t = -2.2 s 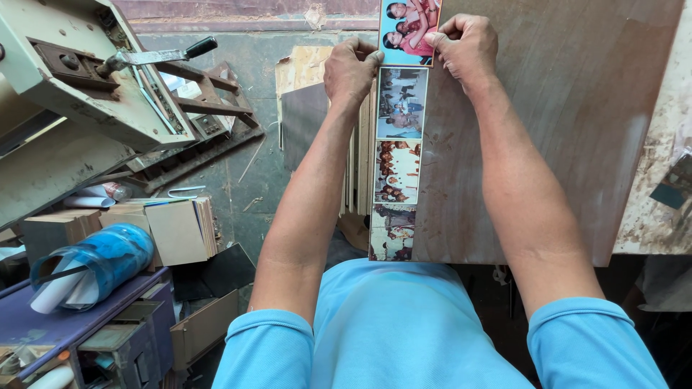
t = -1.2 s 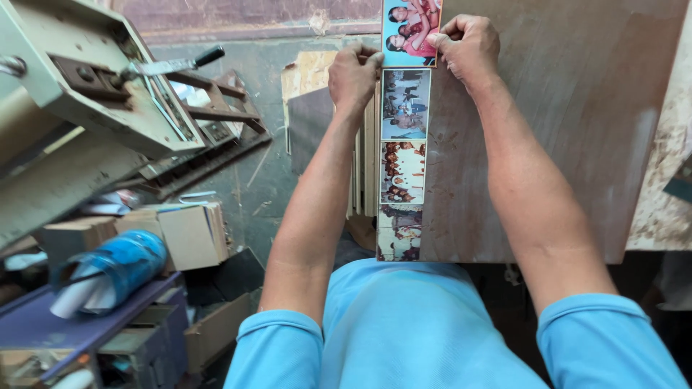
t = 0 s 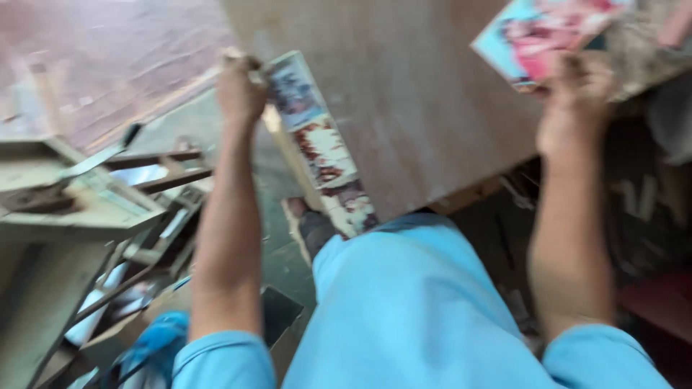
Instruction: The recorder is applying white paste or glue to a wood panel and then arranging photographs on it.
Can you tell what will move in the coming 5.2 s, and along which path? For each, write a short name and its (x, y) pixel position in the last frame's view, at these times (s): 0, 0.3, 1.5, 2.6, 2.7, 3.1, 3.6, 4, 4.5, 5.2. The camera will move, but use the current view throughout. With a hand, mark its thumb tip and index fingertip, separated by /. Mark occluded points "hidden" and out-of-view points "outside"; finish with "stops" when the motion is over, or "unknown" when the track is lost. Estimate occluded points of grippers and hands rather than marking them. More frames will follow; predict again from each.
family photograph with blue background and pink clothes: (549, 28) (601, 26) (402, 186) (390, 179) stops
left hand: (267, 70)/(255, 66) (280, 69)/(264, 62) (353, 191)/(351, 186) (373, 204)/(367, 181) (374, 205)/(369, 182) (378, 210)/(370, 182) (375, 201)/(363, 171) (375, 196)/(359, 165) (377, 195)/(360, 164) (378, 207)/(361, 163)
right hand: (560, 59)/(567, 49) (625, 65)/(609, 60) (424, 197)/(426, 195) (411, 190)/(416, 186) stops

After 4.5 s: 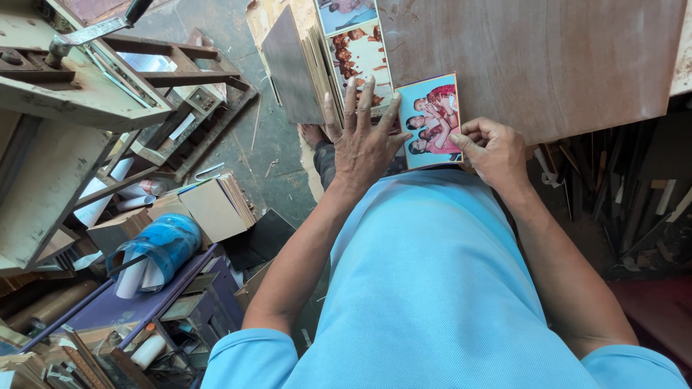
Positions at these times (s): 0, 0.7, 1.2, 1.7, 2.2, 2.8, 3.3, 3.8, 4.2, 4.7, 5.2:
family photograph with blue background and pink clothes: (429, 121) (429, 120) (428, 118) (433, 126) (371, 113) (372, 114) (431, 97) (497, 94) (446, 113) (437, 107) (381, 7)
left hand: (412, 138)/(398, 97) (411, 152)/(399, 97) (406, 154)/(386, 95) (344, 158)/(324, 132) (352, 138)/(345, 125) (350, 136)/(346, 124) (345, 127)/(342, 117) (344, 67)/(327, 46) (375, 102)/(366, 81) (397, 127)/(391, 101) (348, 53)/(348, 42)
right hand: (452, 136)/(458, 133) (451, 134)/(457, 131) (450, 132)/(457, 129) (457, 135)/(462, 134) (399, 120)/(405, 117) (395, 123)/(404, 121) (451, 112)/(459, 108) (517, 114)/(522, 111) (474, 125)/(479, 121) (464, 120)/(469, 116) (407, 30)/(415, 29)

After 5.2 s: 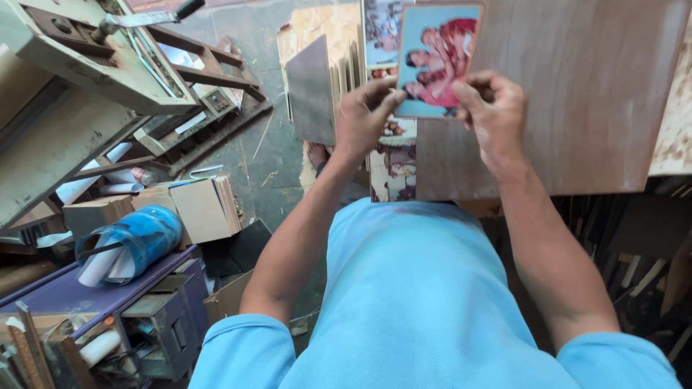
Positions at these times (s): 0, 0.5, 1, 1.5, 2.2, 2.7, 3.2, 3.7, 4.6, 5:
family photograph with blue background and pink clothes: (438, 61) outside outside outside outside outside outside outside stops
left hand: (399, 91)/(399, 82) outside outside outside outside outside outside outside outside outside
right hand: (456, 85)/(461, 86) outside outside outside outside outside outside outside outside outside

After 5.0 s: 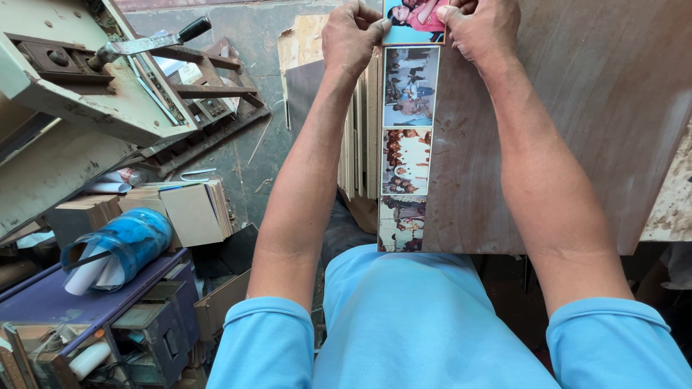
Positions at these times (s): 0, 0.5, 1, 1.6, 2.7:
left hand: (385, 23)/(379, 22) (386, 23)/(379, 23) (386, 22)/(378, 22) outside (431, 5)/outside
right hand: (442, 7)/(450, 13) (441, 7)/(449, 12) (441, 6)/(448, 11) (435, 21)/(447, 24) (420, 29)/(435, 27)

